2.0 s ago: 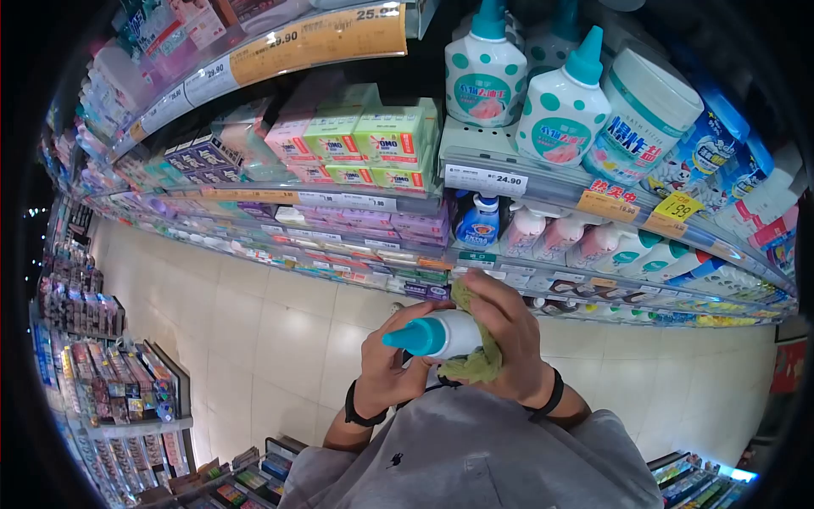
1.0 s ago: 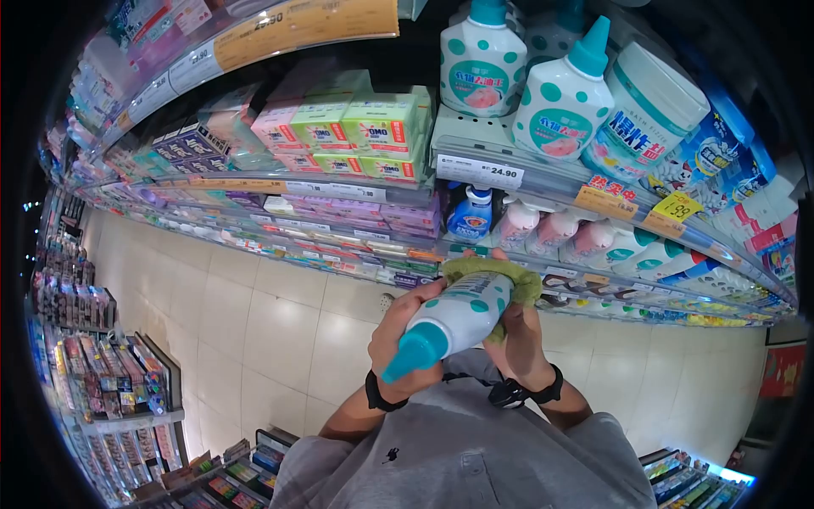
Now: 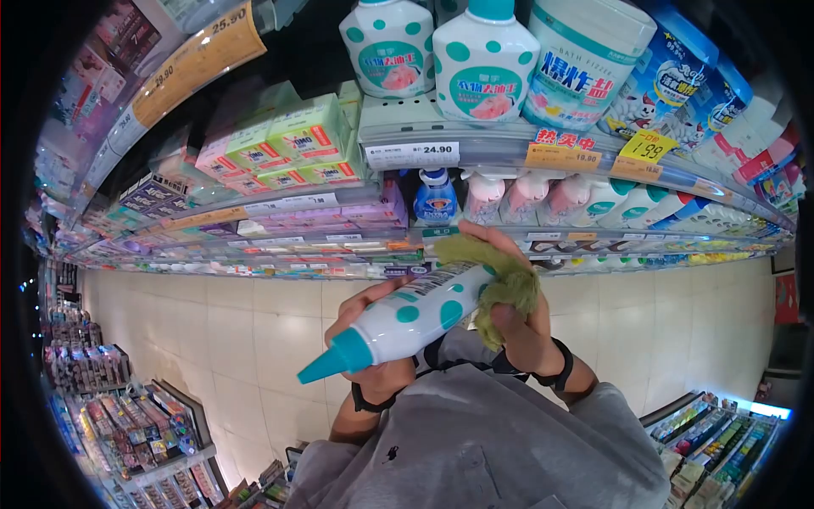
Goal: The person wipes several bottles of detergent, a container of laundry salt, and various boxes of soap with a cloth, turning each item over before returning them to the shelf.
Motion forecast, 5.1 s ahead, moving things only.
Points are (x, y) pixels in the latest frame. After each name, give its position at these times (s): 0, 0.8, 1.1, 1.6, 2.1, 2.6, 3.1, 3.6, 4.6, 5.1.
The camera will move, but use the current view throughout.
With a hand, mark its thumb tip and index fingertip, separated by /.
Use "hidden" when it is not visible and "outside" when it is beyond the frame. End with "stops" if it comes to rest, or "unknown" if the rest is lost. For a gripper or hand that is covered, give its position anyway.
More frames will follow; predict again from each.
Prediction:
white detergent bottle with teal dots: (413, 316) (383, 113) (388, 85) (392, 69) (386, 72) (376, 77) stops
green cloth: (502, 277) (424, 187) (424, 167) (416, 173) (428, 189) (333, 251) (194, 264) (167, 240) (176, 230) (173, 240)
left hand: (422, 340)/(355, 293) (338, 140)/(322, 79) (361, 113)/(333, 57) (368, 102)/(331, 50) (381, 117)/(334, 68) (252, 258)/(241, 243) (146, 233)/(136, 218) (148, 208)/(137, 188) (148, 217)/(139, 212) (145, 232)/(125, 211)
right hand: (500, 309)/(476, 229) (418, 209)/(428, 96) (415, 187)/(438, 92) (398, 191)/(419, 117) (408, 205)/(413, 139) (326, 261)/(319, 221) (195, 271)/(186, 247) (168, 244)/(163, 211) (175, 235)/(177, 197) (170, 242)/(175, 205)

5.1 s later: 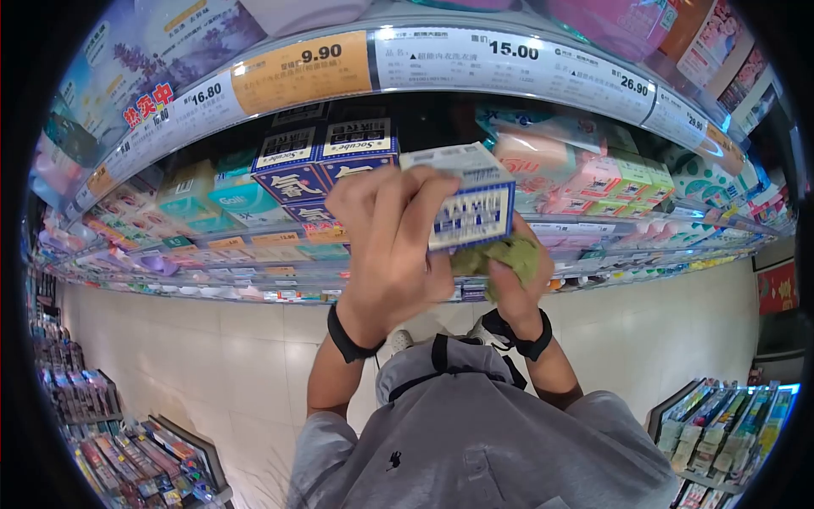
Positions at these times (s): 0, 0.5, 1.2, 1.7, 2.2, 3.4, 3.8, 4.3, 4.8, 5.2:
green cloth: (502, 260) (510, 286) (455, 330) (502, 322) (457, 322) (429, 333) (460, 339) (455, 347) (475, 320) (477, 327)
blue Socube soap box: (460, 197) (441, 313) (403, 330) (450, 329) (425, 328) hidden (414, 354) (426, 359) (428, 340) (418, 324)
left hand: (435, 242)/(445, 186) (460, 349)/(411, 289) (407, 366)/(376, 299) (450, 350)/(430, 296) (435, 347)/(423, 281) (390, 324)/(399, 286) (444, 378)/(441, 302) (452, 374)/(443, 317) (423, 382)/(384, 294) (426, 364)/(385, 285)
right hand: (489, 262)/(498, 205) (501, 335)/(498, 242) (423, 362)/(439, 302) (479, 334)/(483, 302) (451, 361)/(448, 276) (503, 348)/(506, 344) (519, 398)/(513, 308) (439, 389)/(433, 332) (482, 391)/(488, 327) (465, 344)/(465, 298)

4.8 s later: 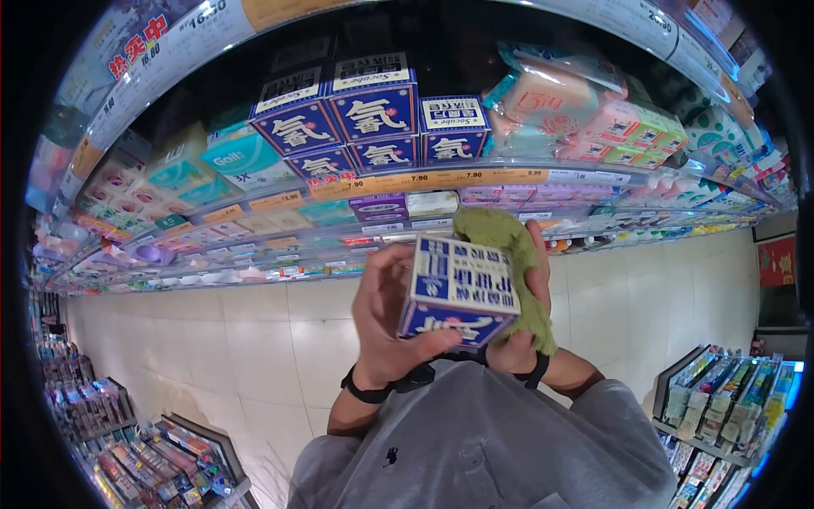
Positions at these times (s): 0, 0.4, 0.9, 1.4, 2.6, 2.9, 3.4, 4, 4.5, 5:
green cloth: (515, 261) (513, 272) (535, 243) (500, 244) (508, 293) (470, 290) (462, 291) (513, 203) (498, 184) (490, 181)
blue Socube soap box: (458, 293) (446, 271) (465, 249) (420, 253) (469, 209) (422, 208) (427, 201) (486, 113) (471, 97) (465, 92)
left hand: (460, 339)/(408, 240) (463, 316)/(409, 230) (480, 277)/(421, 241) (428, 278)/(378, 217) (475, 244)/(410, 224) (428, 236)/(380, 226) (438, 253)/(369, 212) (498, 176)/(447, 112) (489, 171)/(430, 110) (486, 182)/(467, 119)
right hand: (527, 343)/(532, 267) (500, 294)/(499, 239) (519, 297)/(535, 243) (483, 297)/(494, 237) (530, 266)/(523, 226) (462, 276)/(457, 237) (461, 283)/(486, 207) (503, 196)/(533, 119) (478, 182)/(516, 102) (482, 189)/(508, 108)

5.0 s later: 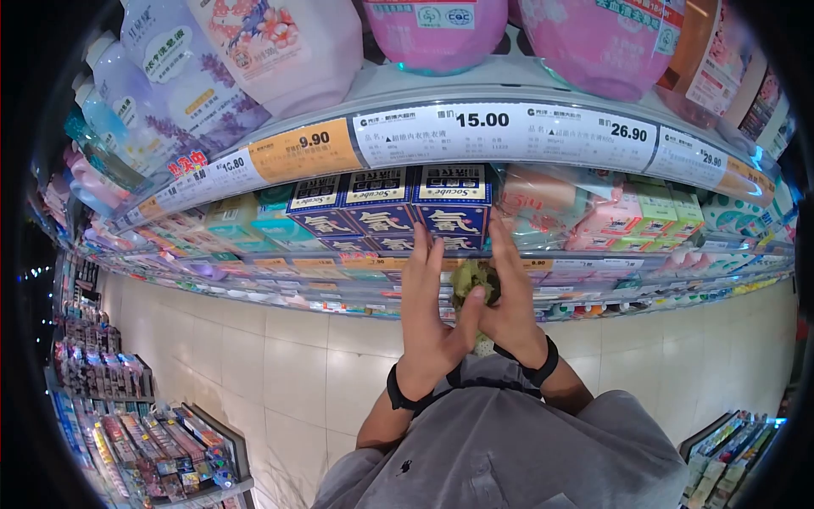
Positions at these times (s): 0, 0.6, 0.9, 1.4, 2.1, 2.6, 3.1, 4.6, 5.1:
green cloth: (473, 282) (476, 287) (468, 315) (344, 312) (416, 323) (331, 340) (319, 340) (326, 355) (336, 320)
blue Socube soap box: (319, 209) (319, 209) (319, 209) (325, 219) (300, 265) (312, 332) (270, 345) (303, 348) (282, 358)
left hand: (465, 286)/(445, 240) (460, 285)/(448, 255) (337, 266)/(307, 240) (304, 253)/(291, 240) (299, 291)/(252, 268) (323, 364)/(298, 310) (284, 361)/(261, 335) (307, 362)/(298, 339) (295, 372)/(275, 338)
right hand: (470, 286)/(494, 218) (480, 285)/(493, 215) (472, 307)/(478, 246) (357, 311)/(355, 247) (419, 309)/(425, 275) (330, 342)/(333, 288) (316, 328)/(314, 302) (309, 362)/(325, 340) (329, 322)/(333, 296)

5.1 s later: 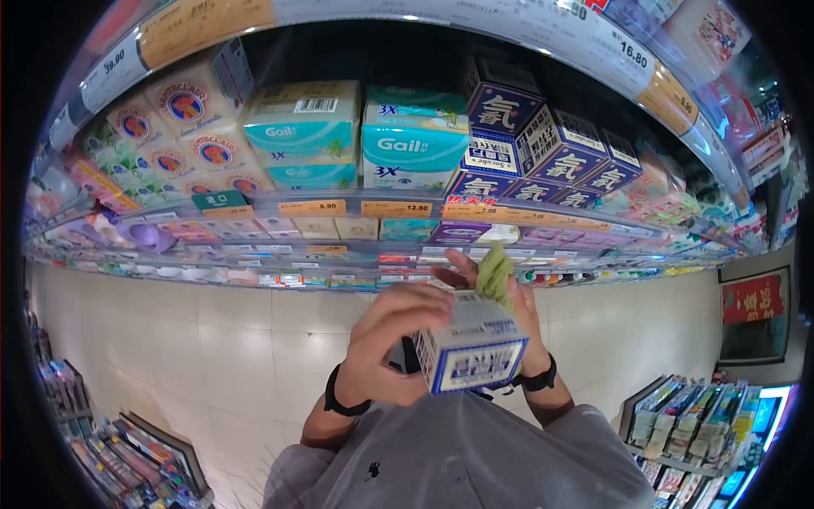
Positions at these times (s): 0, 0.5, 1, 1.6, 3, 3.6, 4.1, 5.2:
green cloth: (496, 277) (564, 306) (528, 311) (542, 307) (549, 306) (550, 304) (521, 274) (524, 249)
blue Socube soap box: (468, 344) (511, 283) (467, 299) (480, 312) (480, 281) (512, 243) (518, 193) (514, 150)
left hand: (453, 363)/(448, 315) (523, 325)/(489, 259) (477, 333)/(453, 267) (478, 340)/(468, 263) (466, 315)/(451, 233) (511, 262)/(463, 214) (492, 217)/(484, 183) (495, 184)/(468, 156)
right hand: (510, 278)/(463, 249) (577, 321)/(557, 244) (546, 327)/(524, 240) (546, 299)/(508, 260) (549, 307)/(519, 268) (555, 311)/(542, 297) (517, 267)/(515, 247) (521, 246)/(519, 236)

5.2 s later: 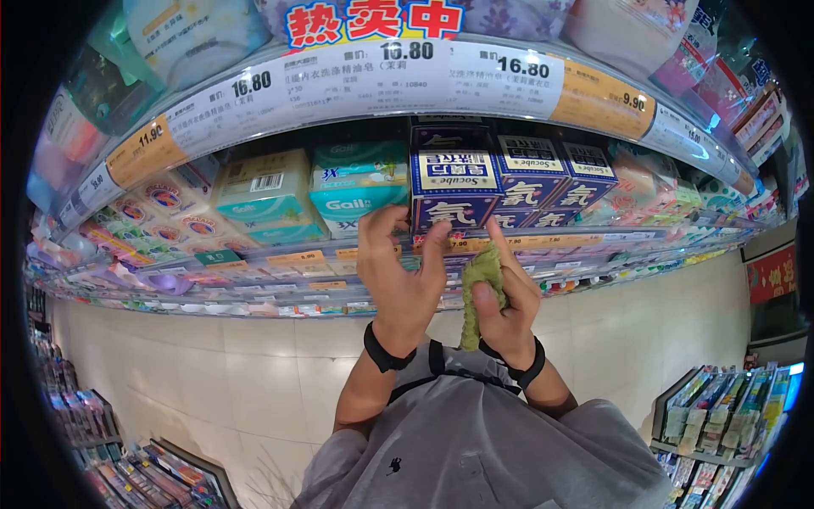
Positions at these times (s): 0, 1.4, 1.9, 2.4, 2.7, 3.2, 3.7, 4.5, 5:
green cloth: (481, 286) (562, 288) (557, 277) (554, 314) (576, 317) (507, 339) (512, 330) (490, 356) (492, 369)
blue Socube soap box: (527, 176) (527, 176) (524, 200) (527, 242) (506, 303) (469, 336) (474, 347) (476, 395) (467, 393)
left hand: (442, 227)/(405, 207) (534, 232)/(516, 171) (530, 250)/(532, 204) (508, 276)/(525, 257) (518, 334)/(484, 276) (467, 371)/(457, 302) (465, 375)/(461, 320) (459, 400)/(487, 388) (452, 397)/(476, 378)
right hand: (476, 286)/(476, 273) (563, 287)/(554, 274) (558, 277)/(545, 259) (559, 313)/(540, 300) (607, 300)/(567, 290) (532, 315)/(493, 296) (533, 307)/(498, 297) (506, 344)/(465, 322) (501, 392)/(478, 380)

